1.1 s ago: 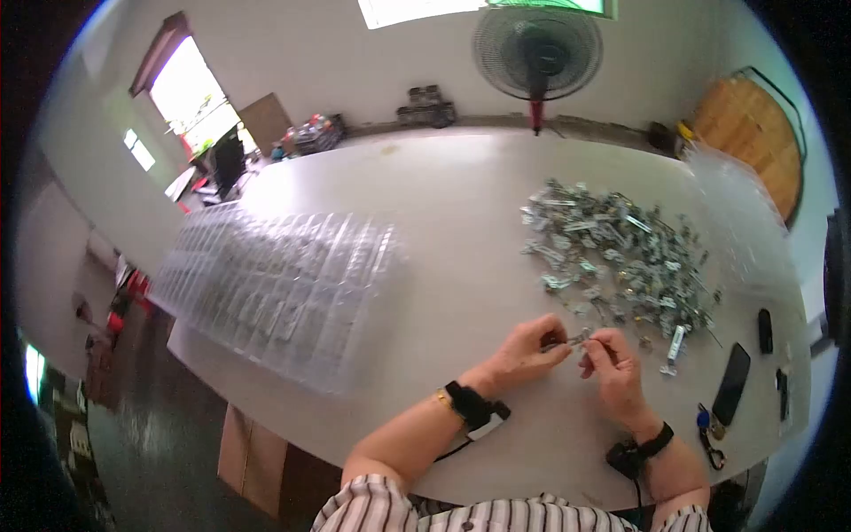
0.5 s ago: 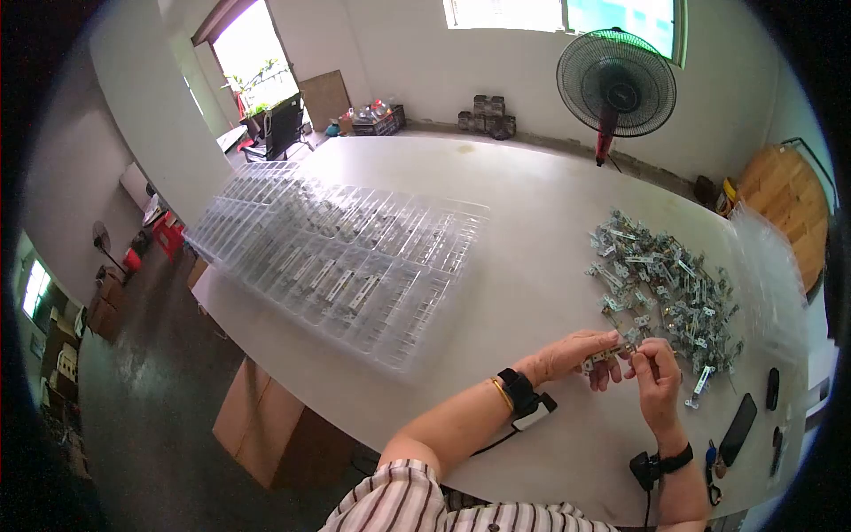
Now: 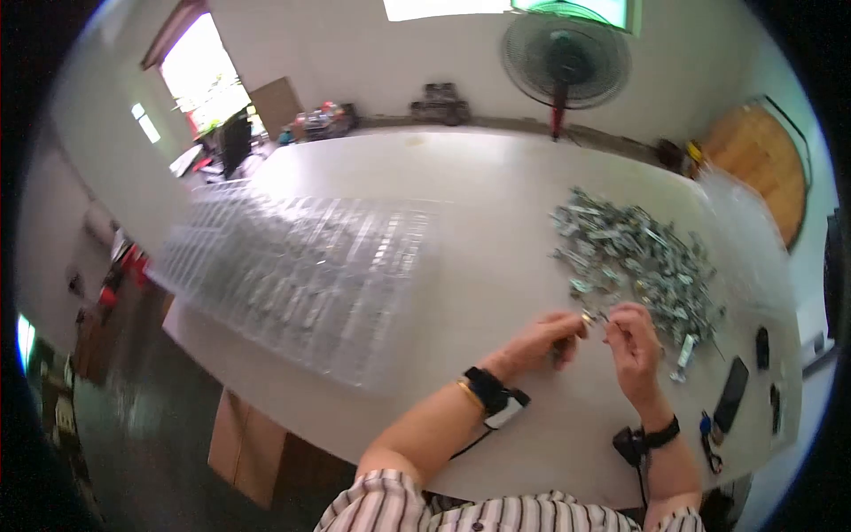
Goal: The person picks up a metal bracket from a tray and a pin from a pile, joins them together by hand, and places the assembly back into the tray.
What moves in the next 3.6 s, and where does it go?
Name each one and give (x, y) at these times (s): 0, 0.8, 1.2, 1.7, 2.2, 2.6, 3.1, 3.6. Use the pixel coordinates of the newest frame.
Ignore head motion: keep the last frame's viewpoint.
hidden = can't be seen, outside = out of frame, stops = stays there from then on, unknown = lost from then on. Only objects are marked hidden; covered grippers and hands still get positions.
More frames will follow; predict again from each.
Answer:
thin metal pin: (602, 317) (598, 315) (603, 316) (599, 319) (600, 323) (620, 308) stops

